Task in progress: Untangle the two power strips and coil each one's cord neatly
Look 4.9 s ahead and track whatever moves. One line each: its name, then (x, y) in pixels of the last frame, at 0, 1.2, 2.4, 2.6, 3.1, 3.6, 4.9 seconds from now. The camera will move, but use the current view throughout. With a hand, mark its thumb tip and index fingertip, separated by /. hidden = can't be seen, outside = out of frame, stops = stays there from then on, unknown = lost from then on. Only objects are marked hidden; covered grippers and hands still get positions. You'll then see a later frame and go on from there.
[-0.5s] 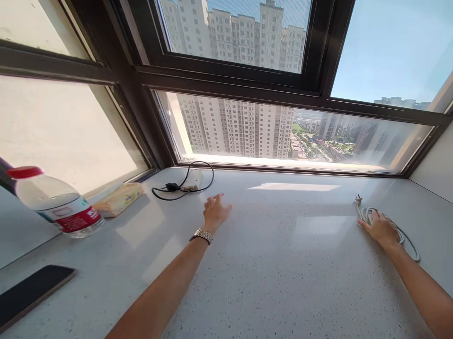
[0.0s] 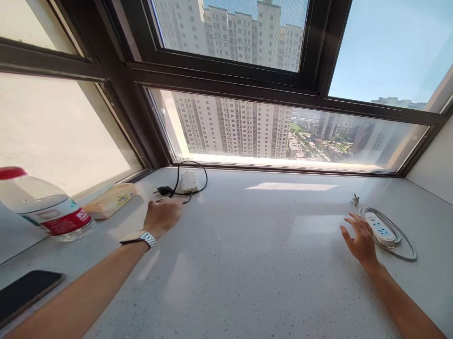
cream power strip with black cord: (188, 183) (244, 228) (241, 232) (240, 231) (236, 233) (238, 238) (239, 229)
left hand: (184, 206)/(187, 208) (237, 245)/(244, 235) (255, 252)/(251, 272) (253, 251)/(248, 270) (277, 237)/(279, 224) (149, 174)/(160, 201) (274, 189)/(274, 207)
right hand: (342, 227)/(342, 221) (280, 252)/(278, 247) (274, 268)/(273, 251) (282, 260)/(278, 258) (315, 202)/(306, 206) (280, 216)/(289, 221) (283, 221)/(274, 211)

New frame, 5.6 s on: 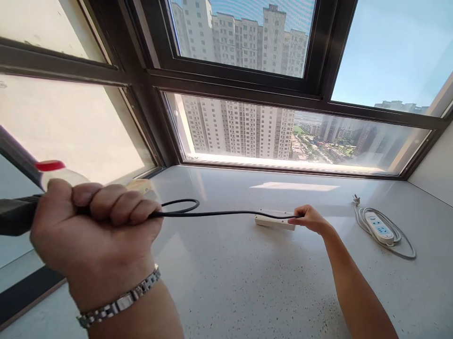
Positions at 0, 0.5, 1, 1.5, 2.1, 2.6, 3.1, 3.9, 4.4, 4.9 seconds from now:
cream power strip with black cord: (275, 220) (328, 241) (307, 286) (307, 288) (286, 258) (282, 235) (278, 258) (268, 245) (267, 247) (271, 247)
left hand: (67, 174)/(81, 211) (178, 174)/(177, 212) (313, 233)/(302, 242) (312, 241)/(300, 239) (306, 219)/(305, 225) (265, 179)/(262, 198) (271, 185)/(267, 209) (272, 191)/(260, 206) (272, 192)/(260, 206) (270, 200)/(268, 209)
right hand: (287, 223)/(300, 224) (316, 196)/(310, 197) (304, 190)/(293, 194) (302, 196)/(296, 189) (316, 187)/(316, 184) (281, 205)/(285, 197) (293, 190)/(286, 197) (265, 216)/(273, 209) (262, 225)/(267, 216) (270, 219)/(278, 225)

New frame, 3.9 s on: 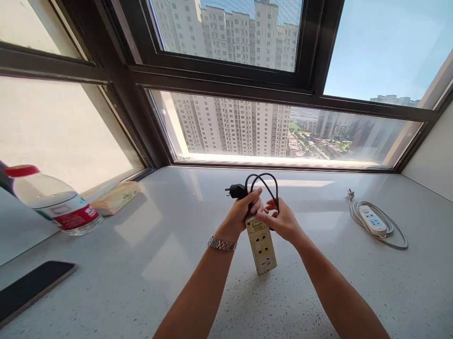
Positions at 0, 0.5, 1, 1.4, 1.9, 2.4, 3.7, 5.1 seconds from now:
cream power strip with black cord: (261, 244) (260, 246) (266, 245) (266, 245) (267, 245) (269, 245) (283, 226) (329, 196)
left hand: (263, 189)/(252, 205) (264, 190)/(253, 205) (264, 198)/(263, 207) (268, 205)/(264, 213) (270, 206)/(265, 213) (275, 213)/(265, 217) (280, 236)/(284, 212) (277, 216)/(279, 212)
right hand: (258, 215)/(267, 207) (255, 224)/(260, 215) (264, 217)/(273, 222) (265, 218)/(274, 221) (264, 218)/(274, 221) (270, 215)/(279, 219) (276, 224)/(276, 214) (319, 201)/(322, 198)

